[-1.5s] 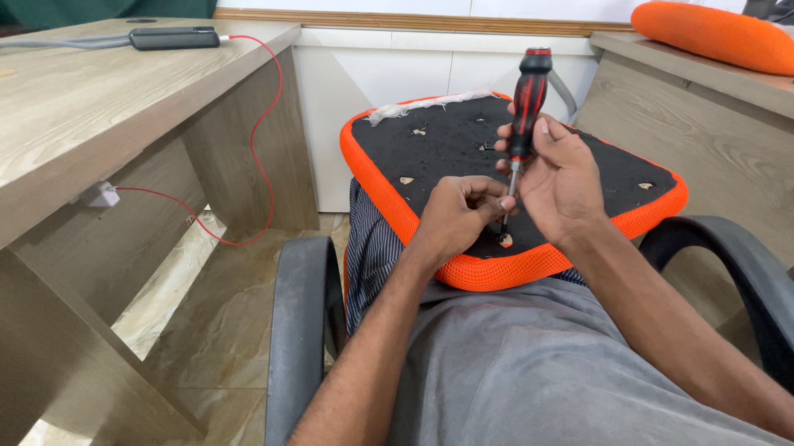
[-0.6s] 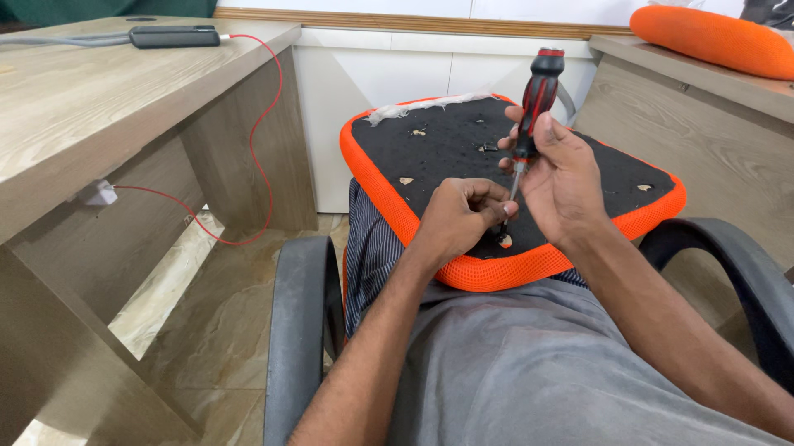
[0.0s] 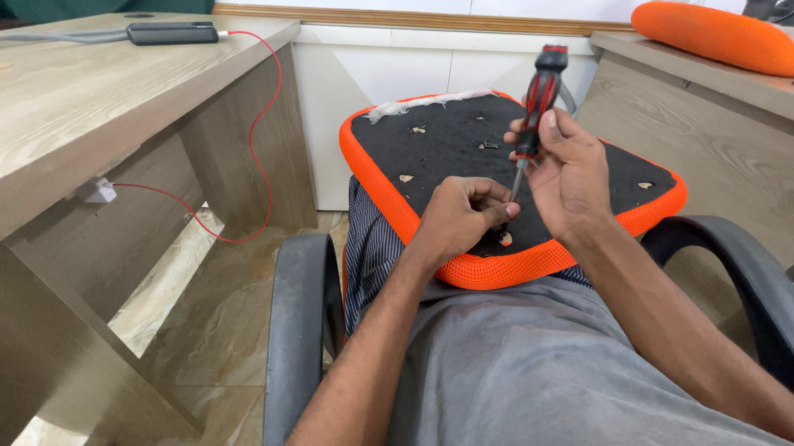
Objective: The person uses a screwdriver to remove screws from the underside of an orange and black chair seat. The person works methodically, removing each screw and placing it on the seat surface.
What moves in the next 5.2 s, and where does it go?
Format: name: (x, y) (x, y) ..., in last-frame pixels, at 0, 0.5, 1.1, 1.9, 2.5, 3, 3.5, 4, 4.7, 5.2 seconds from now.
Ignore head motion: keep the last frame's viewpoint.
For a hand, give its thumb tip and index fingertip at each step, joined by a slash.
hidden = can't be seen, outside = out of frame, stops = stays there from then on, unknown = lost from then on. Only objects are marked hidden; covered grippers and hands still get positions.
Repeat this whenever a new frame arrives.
right hand: (551, 110)/(527, 110) (559, 113)/(529, 111) (551, 108)/(525, 113) (533, 114)/(517, 114) (532, 117)/(517, 118) (528, 124)/(520, 114) (556, 114)/(524, 112) (563, 108)/(524, 106) (543, 110)/(524, 111) (556, 104)/(529, 111)

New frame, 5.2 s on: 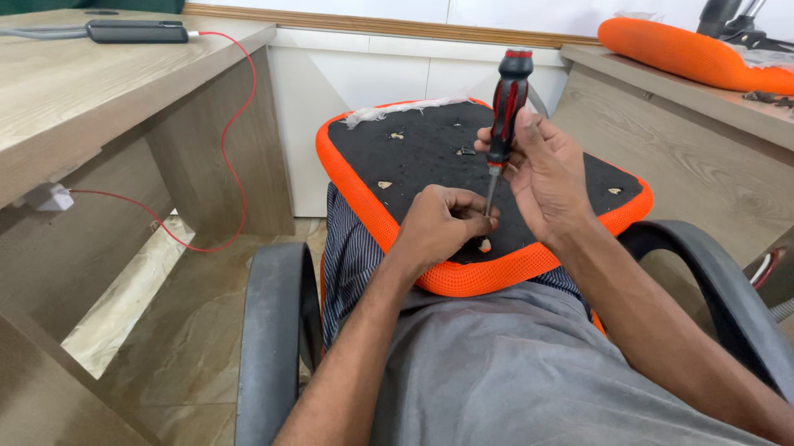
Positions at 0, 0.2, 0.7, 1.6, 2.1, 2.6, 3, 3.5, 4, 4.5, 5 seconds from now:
right hand: (528, 114)/(502, 120) (501, 129)/(497, 123) (564, 100)/(510, 109) (528, 118)/(506, 113) (532, 114)/(505, 113) (532, 113)/(506, 117) (541, 108)/(504, 109) (542, 106)/(507, 110) (521, 111)/(502, 102) (517, 115)/(503, 107) (512, 120)/(502, 111)

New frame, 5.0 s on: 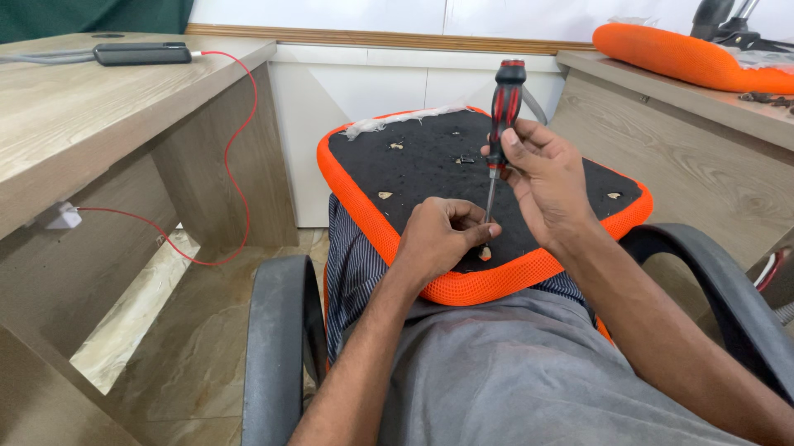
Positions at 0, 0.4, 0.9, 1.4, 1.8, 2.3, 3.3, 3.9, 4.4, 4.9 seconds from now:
left hand: (497, 230)/(489, 229) (497, 232)/(491, 230) (495, 233)/(489, 230) (489, 231)/(484, 228) (488, 231)/(486, 224) (479, 221)/(487, 224) (486, 250)/(484, 233) (484, 247)/(481, 237) (479, 249)/(479, 234) (482, 224)/(484, 228)
right hand: (507, 131)/(496, 122) (512, 127)/(494, 123) (511, 128)/(492, 123) (517, 124)/(501, 117) (513, 124)/(496, 119) (506, 126)/(495, 123) (517, 125)/(501, 117) (527, 121)/(505, 115) (534, 119)/(505, 112) (528, 122)/(509, 116)

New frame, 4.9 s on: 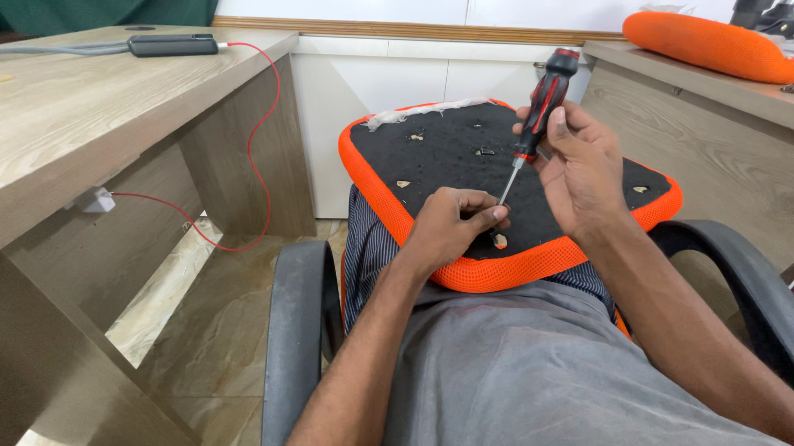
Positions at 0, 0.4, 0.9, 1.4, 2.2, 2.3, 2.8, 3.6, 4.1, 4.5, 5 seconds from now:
red and black screwdriver: (527, 142) (582, 124) (572, 140) (596, 141) (581, 154) (580, 153) (535, 161) (675, 194) (654, 211) (649, 194) (650, 214)
orange and black chair seat: (502, 185) (502, 185) (502, 185) (502, 185) (502, 185) (502, 185) (498, 187) (493, 187) (485, 187) stops
small black screw: (495, 228) (523, 214) (507, 218) (500, 201) (489, 176) stops
left hand: (504, 213)/(506, 217) (506, 238)/(506, 215) (513, 215)/(502, 214) (506, 190)/(499, 191) (472, 186)/(471, 165) (443, 179)/(441, 161) (392, 188)/(375, 190) (397, 188)/(379, 199) (374, 187)/(362, 192) (377, 182)/(359, 199) (351, 187)/(340, 192)
right hand: (556, 108)/(536, 102) (617, 92)/(599, 83) (602, 117)/(588, 114) (610, 133)/(627, 137) (590, 145)/(606, 152) (594, 141)/(603, 150) (555, 142)/(553, 146) (661, 147)/(657, 159) (627, 175)/(634, 191) (623, 163)/(635, 169) (613, 176)/(621, 185)

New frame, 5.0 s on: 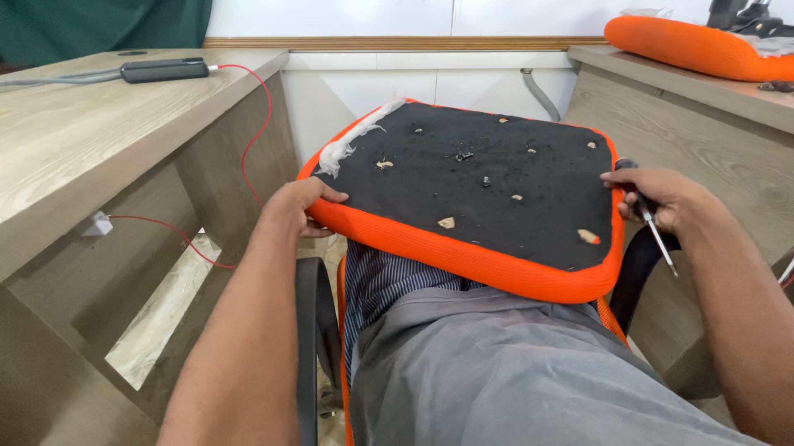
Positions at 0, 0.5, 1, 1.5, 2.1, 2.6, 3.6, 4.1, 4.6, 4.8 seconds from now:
red and black screwdriver: (645, 213) (657, 181) (627, 184) (614, 171) (576, 123) (542, 146) (534, 151) (540, 150) (532, 156) (530, 152)
orange and black chair seat: (475, 190) (495, 189) (487, 190) (474, 188) stops
left hand: (346, 197)/(336, 202) (356, 194)/(327, 209) (340, 193)/(325, 187) (339, 203)/(329, 198) (487, 196)/(483, 180) (513, 212)/(513, 200) stops
right hand: (606, 176)/(614, 185) (614, 151)/(620, 167) (591, 162)/(609, 170) (574, 142)/(585, 155) (594, 30)/(578, 85) (578, 63)/(550, 120) (520, 88)/(547, 114) (524, 106)/(552, 126) (520, 87)/(525, 108) (517, 81)/(541, 113)

